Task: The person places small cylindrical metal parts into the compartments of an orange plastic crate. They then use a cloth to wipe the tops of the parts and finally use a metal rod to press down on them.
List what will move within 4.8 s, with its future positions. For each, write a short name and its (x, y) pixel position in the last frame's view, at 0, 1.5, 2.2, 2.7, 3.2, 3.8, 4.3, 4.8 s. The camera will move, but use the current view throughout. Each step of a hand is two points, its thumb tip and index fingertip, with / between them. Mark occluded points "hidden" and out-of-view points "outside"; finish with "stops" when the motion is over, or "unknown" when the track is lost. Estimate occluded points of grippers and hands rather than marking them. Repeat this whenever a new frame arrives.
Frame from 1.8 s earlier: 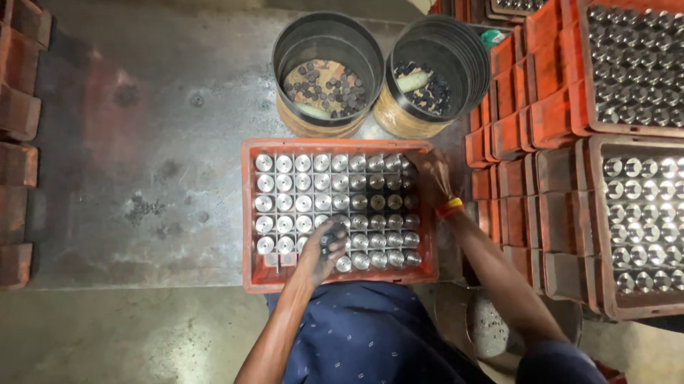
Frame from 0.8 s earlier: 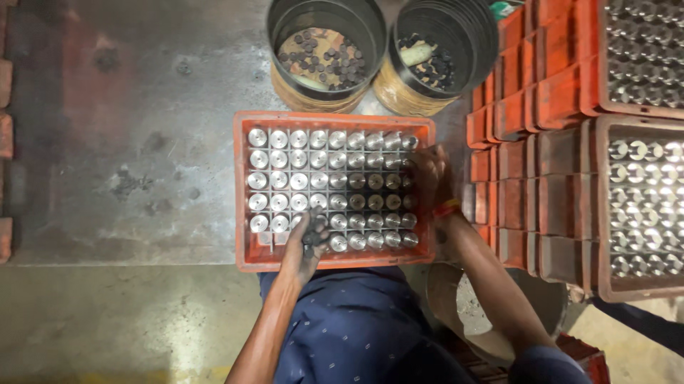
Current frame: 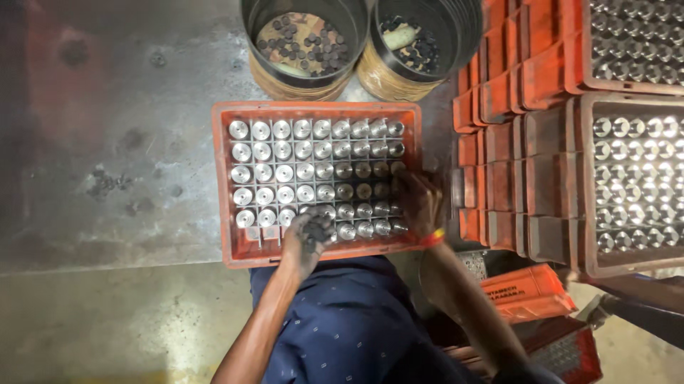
handful of small black plugs: (315, 230) (322, 233) (337, 237) (328, 233) (331, 231) (331, 238) (331, 243) (326, 241)
left hand: (308, 216)/(320, 213) (314, 209)/(326, 216) (339, 216)/(351, 215) (324, 207)/(337, 215) (326, 208)/(338, 210) (330, 222)/(334, 219) (329, 218)/(336, 230) (331, 221)/(334, 223)
right hand: (401, 181)/(399, 172) (395, 197)/(394, 185) (384, 225)/(378, 212) (399, 211)/(399, 194) (401, 228)/(404, 217) (405, 229)/(402, 211) (385, 229)/(388, 217) (384, 228)/(381, 222)

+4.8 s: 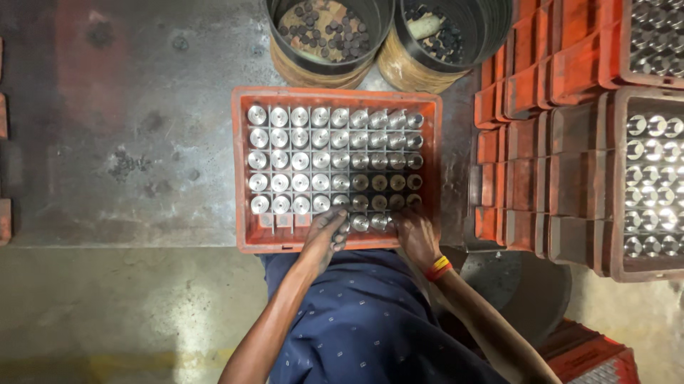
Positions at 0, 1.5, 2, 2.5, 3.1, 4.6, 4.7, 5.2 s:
handful of small black plugs: (338, 233) (337, 223) (336, 227) (339, 232) (329, 221) (331, 221) (323, 220) (315, 218)
left hand: (344, 213)/(347, 215) (332, 202)/(343, 208) (331, 208)/(340, 209) (336, 209)/(343, 204) (333, 205)/(337, 201) (324, 205)/(335, 200) (317, 209)/(325, 200) (317, 200)/(325, 187)
right hand: (397, 223)/(394, 217) (401, 201)/(399, 191) (404, 189)/(393, 177) (378, 202)/(373, 195) (395, 175)/(400, 159) (394, 157)/(394, 152) (411, 128)/(415, 118) (397, 139)/(399, 122)

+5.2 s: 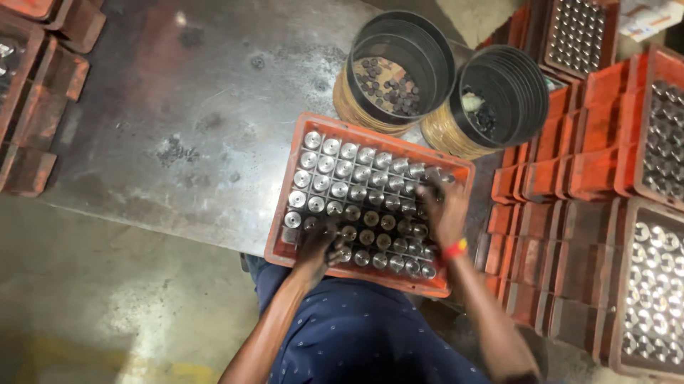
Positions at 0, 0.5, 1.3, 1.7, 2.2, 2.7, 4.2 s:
handful of small black plugs: hidden hidden hidden hidden hidden (466, 128) (483, 130)
left hand: (334, 229)/(343, 219) (299, 217)/(336, 214) (316, 208)/(360, 204) (285, 217)/(333, 207) (273, 218)/(300, 199) (290, 241)/(278, 232) (291, 239)/(280, 228)
right hand: (421, 192)/(425, 177) (420, 179)/(425, 173) (349, 250)/(351, 232) (422, 209)/(423, 196) (400, 193)/(398, 187) (456, 110)/(460, 102) (488, 105)/(478, 102)

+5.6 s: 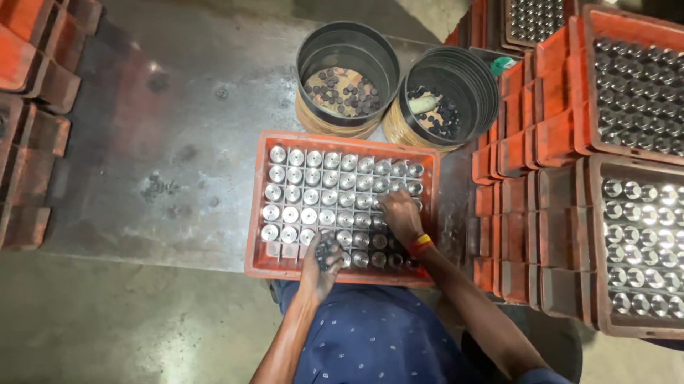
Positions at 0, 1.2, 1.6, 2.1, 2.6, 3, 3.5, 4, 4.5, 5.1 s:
handful of small black plugs: (325, 252) (333, 268) (359, 267) (331, 267) (354, 271) (342, 276) (354, 271) (329, 275) (347, 277) (330, 265)
left hand: (319, 234)/(329, 236) (327, 248)/(334, 248) (355, 244)/(364, 255) (324, 245)/(333, 252) (357, 261)/(358, 251) (344, 256)/(346, 258) (358, 261)/(363, 251) (325, 253)/(332, 259) (353, 264)/(357, 260) (327, 247)/(331, 247)
right hand: (380, 205)/(378, 200) (384, 227)/(380, 221) (369, 258)/(368, 247) (387, 250)/(380, 239) (378, 260)/(372, 247) (390, 264)/(383, 255) (379, 265)/(376, 250) (372, 266)/(366, 257) (355, 273)/(360, 256) (369, 248)/(365, 240)

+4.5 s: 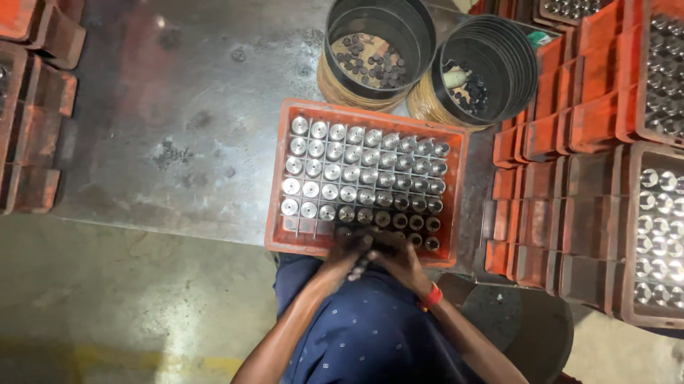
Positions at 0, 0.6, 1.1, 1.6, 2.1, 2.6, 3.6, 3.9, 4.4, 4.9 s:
handful of small black plugs: (360, 254) (342, 242) (343, 227) (358, 228) (344, 232) (361, 226) (357, 229) (334, 230) stops
left hand: (366, 241)/(370, 237) (339, 224)/(343, 224) (338, 215)/(348, 215) (358, 219)/(358, 202) (338, 213)/(348, 218) (364, 217)/(364, 215) (356, 220)/(358, 209) (318, 218)/(339, 215) (333, 213)/(341, 206) (326, 220)/(332, 213)
right hand: (368, 250)/(373, 234) (382, 226)/(379, 218) (388, 210)/(388, 199) (381, 214)/(382, 201) (398, 189)/(387, 178) (371, 225)/(370, 209) (363, 228)/(360, 212) (396, 151)/(398, 144) (391, 154)/(395, 137) (382, 144)/(384, 135)

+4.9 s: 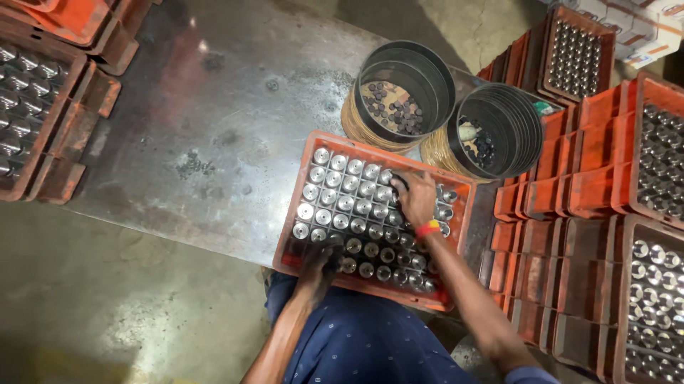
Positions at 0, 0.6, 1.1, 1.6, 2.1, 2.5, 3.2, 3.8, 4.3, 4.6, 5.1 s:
handful of small black plugs: (331, 258) (348, 264) (316, 257) hidden hidden hidden hidden hidden hidden hidden hidden
handful of small black plugs: hidden hidden hidden hidden hidden hidden (449, 162) (450, 162) (447, 165) (462, 148) (359, 262)
left hand: (328, 249)/(334, 242) (346, 250)/(353, 258) (281, 240)/(325, 224) (303, 232)/(346, 220) (282, 245)/(325, 230) (280, 248)/(324, 231) (272, 231)/(314, 218) (263, 235)/(305, 221) (249, 243)/(291, 225) (259, 247)/(299, 232) (349, 241)/(369, 243)
right hand: (392, 183)/(395, 174) (359, 257)/(354, 242) (386, 199)/(386, 193) (352, 254)/(354, 236) (389, 216)/(390, 207) (376, 218)/(373, 209) (446, 155)/(448, 154) (424, 161)/(422, 148) (427, 169)/(423, 166) (453, 132)/(449, 138) (356, 245)/(359, 242)

